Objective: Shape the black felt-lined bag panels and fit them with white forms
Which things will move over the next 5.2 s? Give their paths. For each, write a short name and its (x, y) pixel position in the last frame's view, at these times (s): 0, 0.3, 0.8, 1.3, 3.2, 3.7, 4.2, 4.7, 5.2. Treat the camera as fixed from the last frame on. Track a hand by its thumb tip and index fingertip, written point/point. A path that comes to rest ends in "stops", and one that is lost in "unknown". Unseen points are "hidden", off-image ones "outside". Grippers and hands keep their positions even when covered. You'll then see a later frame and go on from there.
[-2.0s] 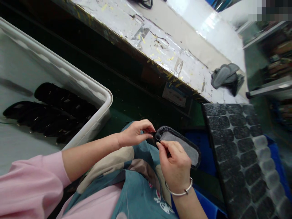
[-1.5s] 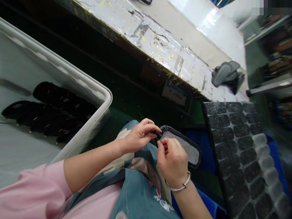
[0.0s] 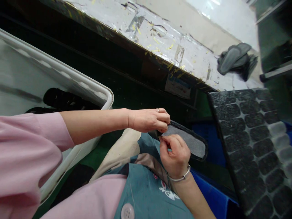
black bag body with grey felt base: (183, 139) (184, 141) (187, 143) (186, 141) (177, 137) (179, 137) (186, 140) stops
left hand: (162, 130)/(162, 138) (162, 135)/(156, 138) (161, 132)/(164, 136) (151, 123)/(150, 122) (158, 135)/(160, 126) (160, 133)/(160, 125) (160, 134)/(162, 126) (160, 134)/(158, 125) (157, 133)/(162, 140)
right hand: (164, 140)/(161, 141) (161, 144)/(159, 142) (170, 143)/(174, 135) (171, 140)/(172, 135) (168, 132)/(161, 132) (165, 129)/(161, 130) (167, 143)/(165, 137) (164, 138)/(164, 141) (165, 141)/(163, 141)

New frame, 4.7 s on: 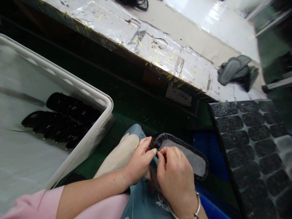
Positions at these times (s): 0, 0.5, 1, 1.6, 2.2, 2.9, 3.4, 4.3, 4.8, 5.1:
left hand: (156, 148)/(155, 137) (153, 148)/(158, 156) (160, 148)/(158, 152) (157, 144)/(155, 149) (153, 147)/(153, 139) (159, 148)/(155, 139) (159, 148)/(154, 139) (161, 141)/(155, 137) (152, 138)/(155, 139) (161, 143)/(157, 137)
right hand: (161, 153)/(161, 156) (161, 156)/(159, 157) (161, 156)/(160, 158) (158, 153)/(157, 155) (159, 156)/(158, 157) (166, 161)/(167, 151) (164, 156)/(163, 159) (163, 152)/(178, 136) (171, 153)/(180, 138) (163, 150)/(176, 134)

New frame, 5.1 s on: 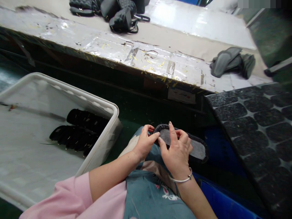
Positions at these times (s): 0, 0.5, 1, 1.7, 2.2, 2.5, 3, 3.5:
black bag body with grey felt base: (181, 143) (181, 144) (182, 146) (175, 145) (177, 144) (179, 143) (183, 145) (181, 145)
left hand: (159, 133)/(155, 130) (150, 129)/(153, 130) (159, 134)/(155, 131) (159, 133)/(155, 130) unknown
right hand: (162, 138)/(170, 123) (169, 142)/(179, 126) (168, 141)/(174, 127) (192, 147)/(200, 133) (209, 143)/(195, 138) (206, 142)/(197, 138) (202, 136)/(192, 136) (209, 151)/(202, 140)

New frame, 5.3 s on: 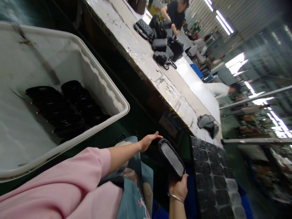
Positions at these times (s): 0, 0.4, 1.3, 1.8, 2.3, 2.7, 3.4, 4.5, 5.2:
left hand: (160, 134)/(164, 139) (168, 140)/(169, 141) (152, 141)/(153, 144) (163, 132)/(161, 137) (173, 143)/(169, 144) (175, 143)/(170, 144) (176, 149)/(171, 146) unknown
right hand: (185, 173)/(180, 165) (184, 167)/(180, 165) (184, 168)/(182, 167) (186, 164)/(179, 159) (189, 163)/(183, 161) (185, 161)/(180, 157) (188, 164)/(183, 160) (190, 173)/(182, 164) (186, 172)/(183, 165)

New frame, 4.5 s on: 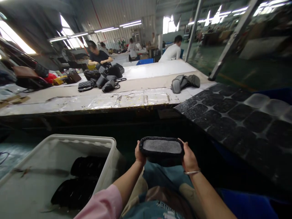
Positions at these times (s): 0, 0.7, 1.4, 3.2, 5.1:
right hand: (183, 141)/(178, 138) (179, 145)/(180, 139) (169, 135)/(166, 138) (183, 143)/(175, 140) (177, 110)/(175, 111)

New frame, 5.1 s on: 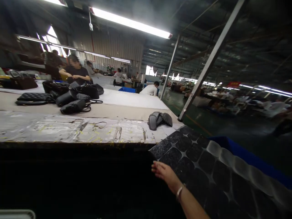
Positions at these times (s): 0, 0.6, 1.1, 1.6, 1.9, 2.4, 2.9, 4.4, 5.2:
black oval panel with grey backing: (153, 122) (153, 120) (150, 135) outside outside outside outside outside outside
right hand: (155, 164)/(152, 162) (153, 125)/(156, 124) (157, 146)/(157, 143) outside outside outside outside outside outside

